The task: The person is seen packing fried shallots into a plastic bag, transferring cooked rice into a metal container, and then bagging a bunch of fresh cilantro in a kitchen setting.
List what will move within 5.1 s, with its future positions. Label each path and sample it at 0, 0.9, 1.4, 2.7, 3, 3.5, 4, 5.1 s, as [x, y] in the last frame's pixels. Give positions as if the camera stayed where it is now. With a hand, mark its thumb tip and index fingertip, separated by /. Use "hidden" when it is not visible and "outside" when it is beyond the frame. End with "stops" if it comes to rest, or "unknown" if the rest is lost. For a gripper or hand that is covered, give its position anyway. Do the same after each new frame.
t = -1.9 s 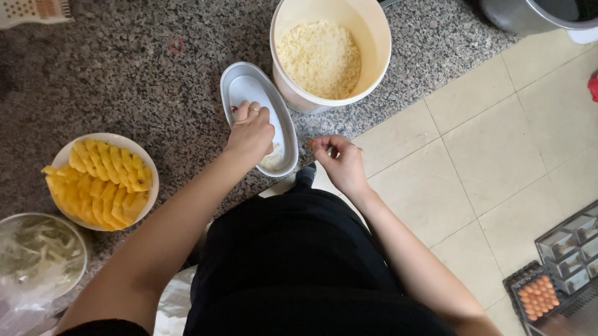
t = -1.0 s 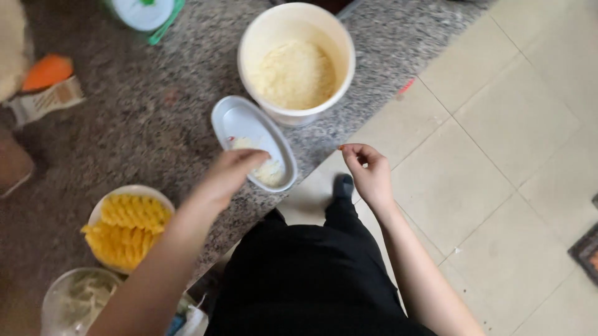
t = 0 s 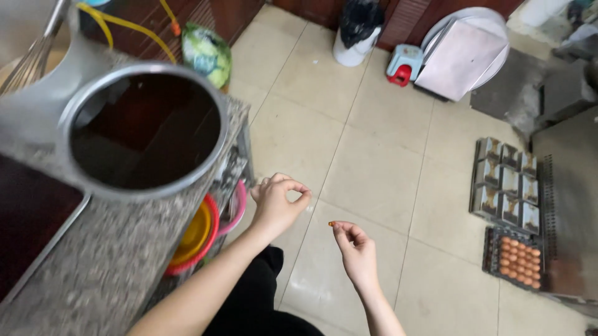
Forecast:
small orange food scrap: [332, 224] [406, 1] hidden hidden hidden hidden hidden hidden
left hand: [308, 197]/[305, 200] outside outside [417, 7]/[411, 4] [432, 96]/[422, 99] [422, 215]/[412, 218] outside outside
right hand: [337, 229]/[331, 229] [408, 1]/[406, 5] outside outside/[401, 7] [448, 56]/[447, 66] [372, 166]/[367, 172] [286, 304]/[283, 309] outside

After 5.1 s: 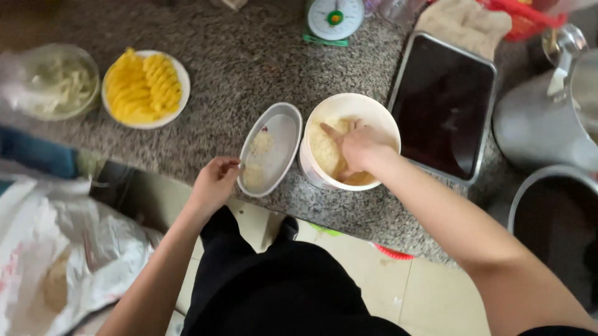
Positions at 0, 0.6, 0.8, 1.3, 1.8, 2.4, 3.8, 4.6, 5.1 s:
oval metal tin: [270, 149] [275, 156] [273, 155] [274, 142] [251, 127] [255, 118] [261, 139] [270, 133] [253, 125]
clump of cooked rice: hidden [325, 133] [331, 116] [303, 74] [231, 77] [236, 87] stops
clump of cooked rice: hidden hidden hidden hidden hidden hidden [314, 108] outside [186, 66]
left hand: [235, 170]/[237, 163] [254, 145]/[248, 137] [248, 148]/[248, 144] [246, 138]/[246, 138] [229, 133]/[229, 133] [232, 124]/[232, 122] [236, 139]/[234, 139] [242, 129]/[242, 130] [230, 127]/[228, 125]
right hand: [338, 182]/[327, 129] [337, 154]/[344, 139] [339, 144]/[354, 124] [307, 114]/[334, 97] [242, 104]/[268, 95] [247, 130]/[260, 115] [353, 162]/[359, 150] [289, 129]/[305, 98] [255, 151]/[263, 133]

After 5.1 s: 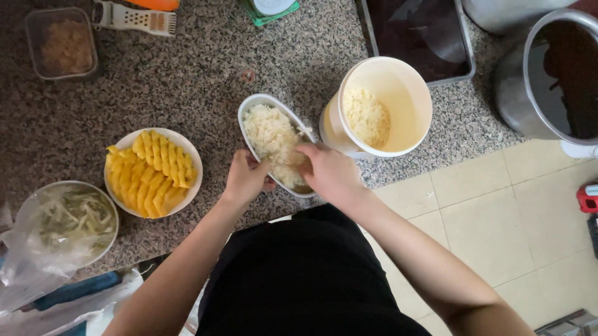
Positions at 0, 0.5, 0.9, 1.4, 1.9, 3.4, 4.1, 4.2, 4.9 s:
oval metal tin: [278, 146] [272, 157] [268, 162] [261, 163] [253, 164] [256, 166] [285, 161] [295, 157] [289, 155]
clump of cooked rice: [293, 168] [271, 177] [271, 177] [271, 177] [271, 177] hidden hidden hidden hidden
left hand: [267, 162]/[258, 160] [258, 173]/[250, 171] [252, 178]/[243, 176] [250, 182]/[240, 180] [235, 180]/[225, 173] [272, 205]/[265, 202] [254, 169]/[245, 157] [262, 165]/[253, 153] [253, 168]/[245, 161]
right hand: [304, 170]/[298, 149] [312, 151]/[309, 155] [289, 150]/[288, 145] [269, 172]/[267, 169] [292, 146]/[300, 141] [285, 170]/[281, 162] [371, 148]/[360, 100] [366, 148]/[350, 98] [357, 158]/[342, 101]

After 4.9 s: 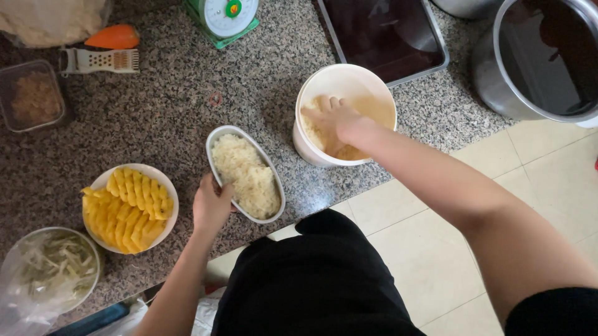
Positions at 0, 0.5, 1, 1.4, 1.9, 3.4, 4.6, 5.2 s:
oval metal tin: [246, 175] [251, 176] [254, 175] [250, 175] [240, 179] [251, 174] [256, 170] [260, 171]
clump of cooked rice: hidden [321, 117] [326, 115] [356, 101] [256, 150] [256, 169] hidden hidden
left hand: [224, 188]/[218, 182] [232, 189]/[229, 186] [239, 187]/[227, 178] [240, 184]/[230, 177] [229, 192]/[222, 179] [239, 168]/[229, 161] [242, 135]/[240, 136] [244, 137]/[246, 130]
right hand: [330, 164]/[308, 109] [333, 154]/[314, 98] [335, 133]/[333, 106] [344, 117]/[352, 91] [252, 166]/[265, 136] [261, 160]/[267, 149] [251, 186]/[251, 178] [273, 173]/[280, 166]

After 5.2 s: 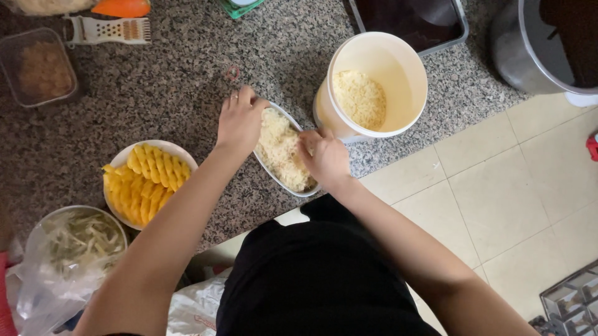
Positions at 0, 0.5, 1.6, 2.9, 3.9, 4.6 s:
left hand: [263, 114]/[265, 107] [276, 152]/[275, 144] [272, 164]/[270, 149] [266, 167]/[265, 152] [288, 145]/[286, 143] [299, 179]/[299, 174]
right hand: [296, 150]/[301, 144] [321, 132]/[316, 118] [334, 111]/[332, 99] [303, 160]/[303, 143] [309, 171]/[312, 162] [307, 177]/[310, 166]

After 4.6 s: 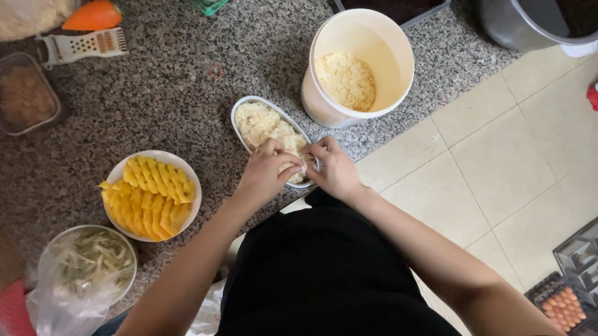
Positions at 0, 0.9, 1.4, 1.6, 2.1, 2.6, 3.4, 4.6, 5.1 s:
oval metal tin: [274, 140] [278, 141] [280, 141] [280, 142] [276, 140] [281, 142] [282, 152] [270, 136] [260, 121]
clear plastic box of brown topping: [24, 93] [24, 93] [24, 93] [24, 93] [24, 93] [24, 93] [24, 93] [18, 84] [69, 87]
left hand: [297, 169]/[297, 164] [280, 134]/[274, 128] [283, 133]/[274, 126] [277, 126]/[272, 120] [267, 145]/[260, 138] [252, 126]/[242, 111] [267, 151]/[255, 147] [77, 89]/outside [110, 81]/[27, 89]
right hand: [305, 166]/[308, 155] [309, 167]/[313, 158] [309, 178]/[312, 174] [309, 168]/[314, 163] [286, 139]/[285, 125] [370, 47]/[369, 30] [342, 74]/[336, 75] [261, 170]/[288, 116] [253, 160]/[280, 105]

